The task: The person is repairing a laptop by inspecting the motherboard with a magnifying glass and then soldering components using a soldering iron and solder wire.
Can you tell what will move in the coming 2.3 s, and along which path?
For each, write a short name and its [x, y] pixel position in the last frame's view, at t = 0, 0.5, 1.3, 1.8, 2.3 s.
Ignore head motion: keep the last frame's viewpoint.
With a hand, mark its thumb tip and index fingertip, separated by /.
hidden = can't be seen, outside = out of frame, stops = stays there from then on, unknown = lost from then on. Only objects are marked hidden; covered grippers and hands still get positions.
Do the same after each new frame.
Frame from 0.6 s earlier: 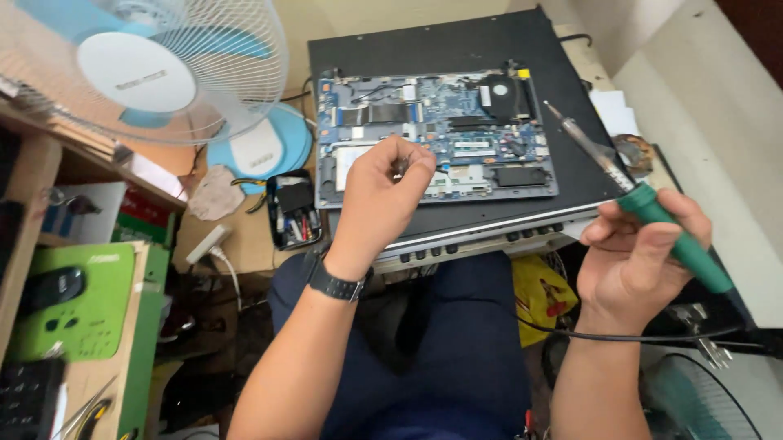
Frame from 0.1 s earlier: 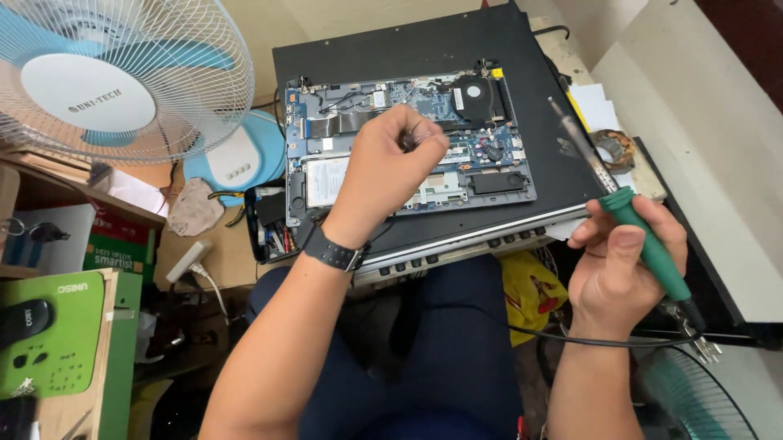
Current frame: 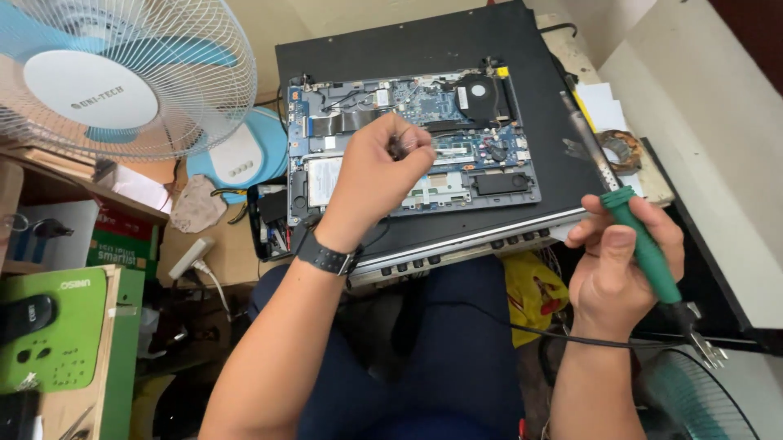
green-handled soldering iron: [617, 200] [544, 194] [555, 188] [533, 159] [519, 161]
thin silver solder wire: [399, 149] [350, 167] [347, 197] [312, 185] [288, 193]
left hand: [425, 152]/[401, 156] [358, 178]/[335, 182] [364, 177]/[333, 196] [317, 182]/[299, 218] [297, 194]/[274, 219]
right hand: [620, 232]/[633, 204] [538, 221]/[543, 203] [546, 209]/[552, 194] [511, 183]/[517, 164] [498, 189]/[502, 171]

